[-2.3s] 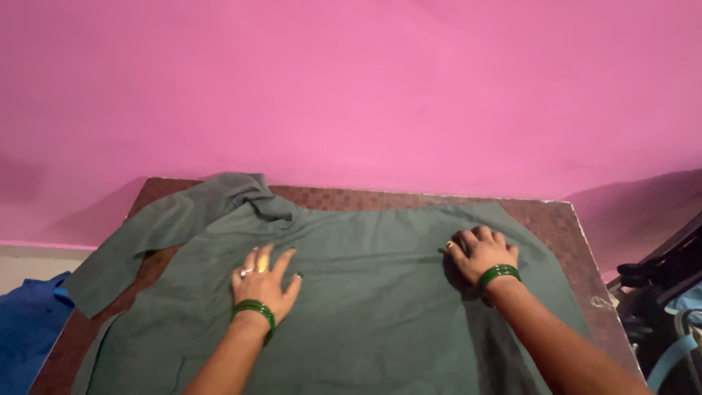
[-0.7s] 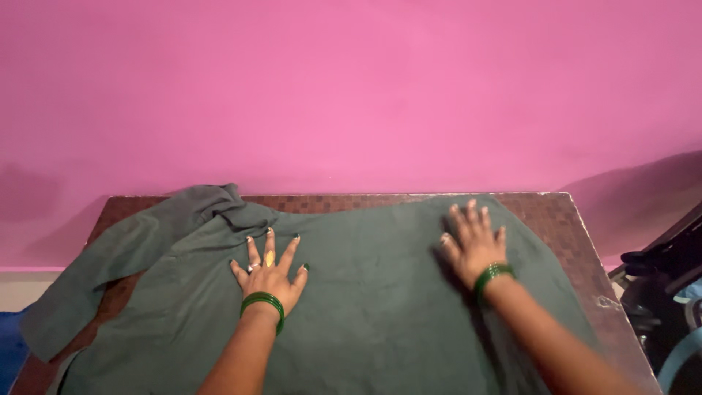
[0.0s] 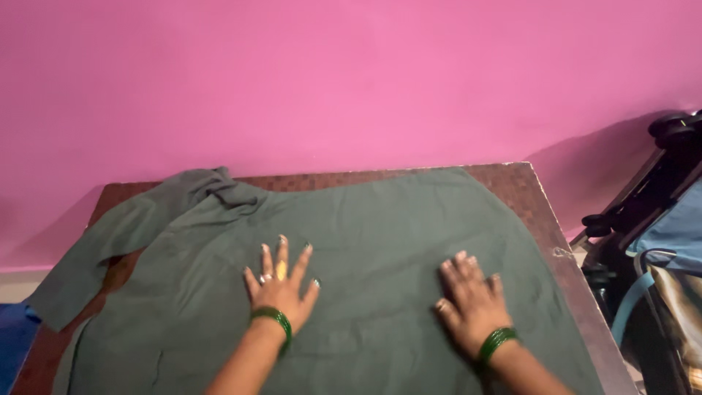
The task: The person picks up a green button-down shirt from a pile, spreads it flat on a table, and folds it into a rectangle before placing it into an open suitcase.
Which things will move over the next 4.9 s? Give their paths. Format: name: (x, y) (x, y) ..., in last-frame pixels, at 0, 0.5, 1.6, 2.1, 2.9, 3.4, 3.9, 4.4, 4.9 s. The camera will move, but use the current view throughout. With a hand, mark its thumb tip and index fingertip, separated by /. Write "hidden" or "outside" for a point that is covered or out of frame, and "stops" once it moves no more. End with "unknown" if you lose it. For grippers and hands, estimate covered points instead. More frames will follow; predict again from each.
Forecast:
green button-down shirt: (346, 324) (347, 339) (350, 349) (352, 342) (350, 341) (349, 338) (332, 346) (332, 347) (339, 354)
left hand: (315, 286)/(308, 247) (287, 355)/(283, 311) outside/(252, 378) outside/(207, 375) outside/(194, 376) outside/(195, 375) outside outside outside
right hand: (441, 304)/(448, 262) (499, 315)/(517, 279) outside (435, 359)/(428, 315) (444, 348)/(438, 309) (445, 348)/(438, 309) outside/(440, 391) outside outside

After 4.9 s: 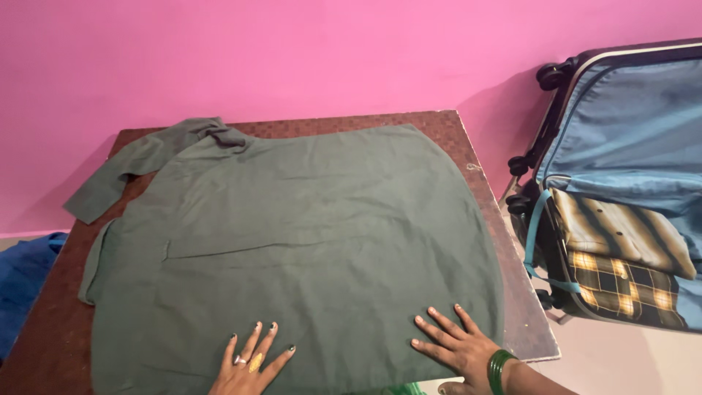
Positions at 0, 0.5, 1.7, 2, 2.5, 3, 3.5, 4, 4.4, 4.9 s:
green button-down shirt: (302, 252) (306, 256) (313, 267) (310, 266) (319, 268) (325, 248) (321, 251) (318, 265) (318, 280) (320, 282)
left hand: (260, 369)/(289, 346) (271, 326)/(271, 288) (286, 304)/(287, 269) (284, 275)/(287, 246) (293, 244)/(298, 218) (284, 199)/(292, 180) (286, 182)/(289, 174) (282, 192)/(287, 183) (281, 210)/(287, 203) (279, 258)/(293, 251)
right hand: (444, 390)/(413, 340) (424, 332)/(410, 291) (417, 279)/(418, 248) (428, 259)/(437, 233) (396, 234)/(405, 213) (397, 193)/(398, 171) (398, 174)/(395, 168) (413, 192)/(412, 188) (441, 207)/(434, 206) (465, 246)/(454, 242)

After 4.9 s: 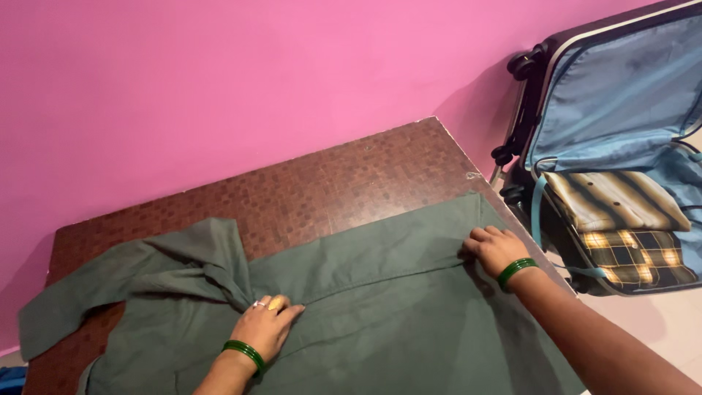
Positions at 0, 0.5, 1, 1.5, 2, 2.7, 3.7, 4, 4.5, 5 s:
green button-down shirt: (340, 335) (338, 336) (343, 329) (345, 334) (335, 337) (336, 339) (316, 345) (325, 343) (329, 337) (323, 336)
left hand: (287, 321)/(300, 308) (309, 273)/(318, 258) (316, 278)/(313, 251) (316, 279)/(304, 248) (229, 294)/(216, 274) (207, 272)/(202, 274) (338, 295)/(361, 258) (392, 306)/(414, 278) (339, 291)/(347, 284) (278, 298)/(265, 265)
right hand: (481, 252)/(467, 250) (382, 252)/(378, 230) (416, 235)/(421, 208) (435, 218)/(451, 191) (273, 283)/(270, 271) (241, 319)/(234, 314) (382, 192)/(338, 205) (437, 197)/(400, 206) (398, 277)/(393, 232) (461, 222)/(465, 215)

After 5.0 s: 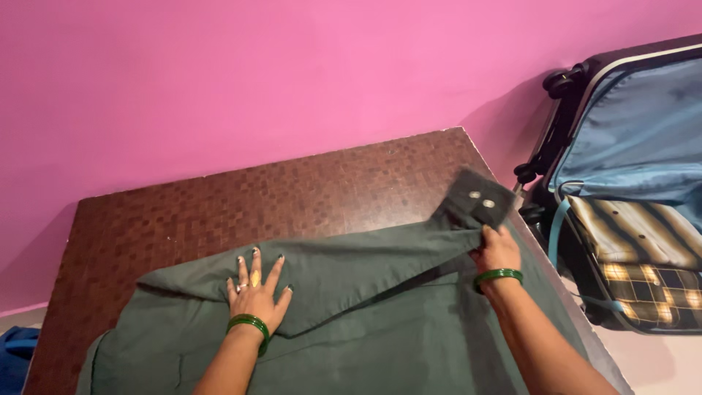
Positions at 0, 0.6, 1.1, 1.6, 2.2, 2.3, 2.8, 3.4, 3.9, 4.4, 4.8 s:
green button-down shirt: (329, 335) (332, 338) (331, 340) (339, 348) (334, 326) (331, 311) (330, 286) (331, 283) (337, 282) (330, 278) (348, 289)
left hand: (288, 291)/(279, 257) (300, 297)/(296, 264) (301, 302)/(295, 268) (326, 299)/(320, 265) (319, 272)/(313, 240) (317, 259)/(310, 228) (313, 240)/(307, 211) (332, 270)/(338, 239) (358, 329)/(371, 293) outside/(398, 360) outside/(399, 381)
right hand: (480, 237)/(485, 230) (497, 243)/(502, 237) (498, 245)/(532, 225) (428, 268)/(434, 239) (430, 242)/(440, 213) (426, 231)/(436, 203) (421, 215)/(431, 189) (435, 244)/(440, 214) (439, 300)/(433, 264) (460, 363)/(439, 324) outside/(459, 362)

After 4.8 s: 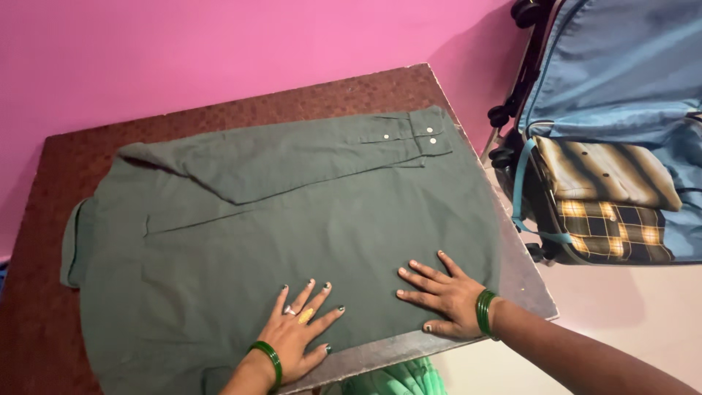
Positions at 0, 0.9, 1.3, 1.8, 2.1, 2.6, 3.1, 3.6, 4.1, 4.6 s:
green button-down shirt: (291, 225) (277, 235) (276, 235) (275, 231) (271, 222) (269, 222) (267, 220) (271, 220) (277, 223) (276, 215)
left hand: (325, 352)/(340, 310) (314, 363)/(316, 326) (283, 365)/(295, 332) (184, 382)/(197, 342) (147, 312)/(158, 296) (195, 224)/(206, 217) (257, 232)/(246, 203) (310, 251)/(304, 213) (308, 248)/(302, 213) (188, 257)/(192, 243)
right hand: (426, 329)/(400, 293) (433, 322)/(424, 309) (432, 303)/(427, 289) (443, 282)/(441, 268) (469, 247)/(453, 233) (453, 182)/(447, 176) (412, 192)/(414, 172) (382, 218)/(391, 186) (414, 196)/(438, 172) (261, 261)/(261, 259)

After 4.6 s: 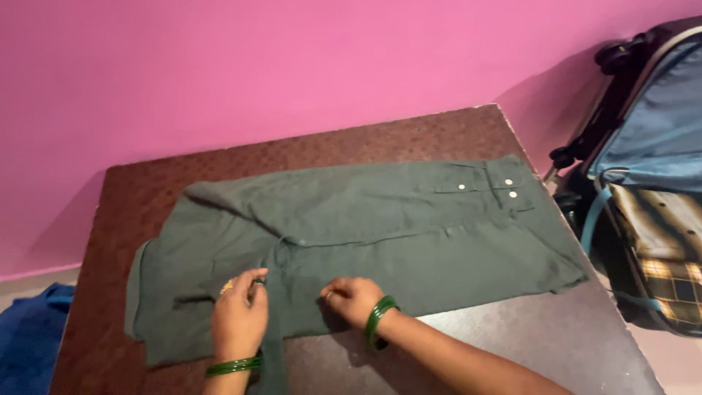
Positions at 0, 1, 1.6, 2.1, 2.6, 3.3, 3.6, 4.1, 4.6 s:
left hand: (260, 288)/(262, 272) (223, 298)/(217, 289) (311, 268)/(329, 235) (314, 236)/(320, 233) (326, 254)/(332, 254) (335, 249)/(338, 227) (289, 246)/(281, 235) (285, 239)/(281, 235) (309, 258)/(311, 237)
right hand: (329, 295)/(327, 291) (314, 250)/(313, 242) (343, 279)/(336, 245) (382, 313)/(382, 301) (366, 321)/(363, 301) (524, 249)/(526, 232) (535, 241)/(534, 236) (551, 231)/(554, 222) (466, 256)/(470, 227)

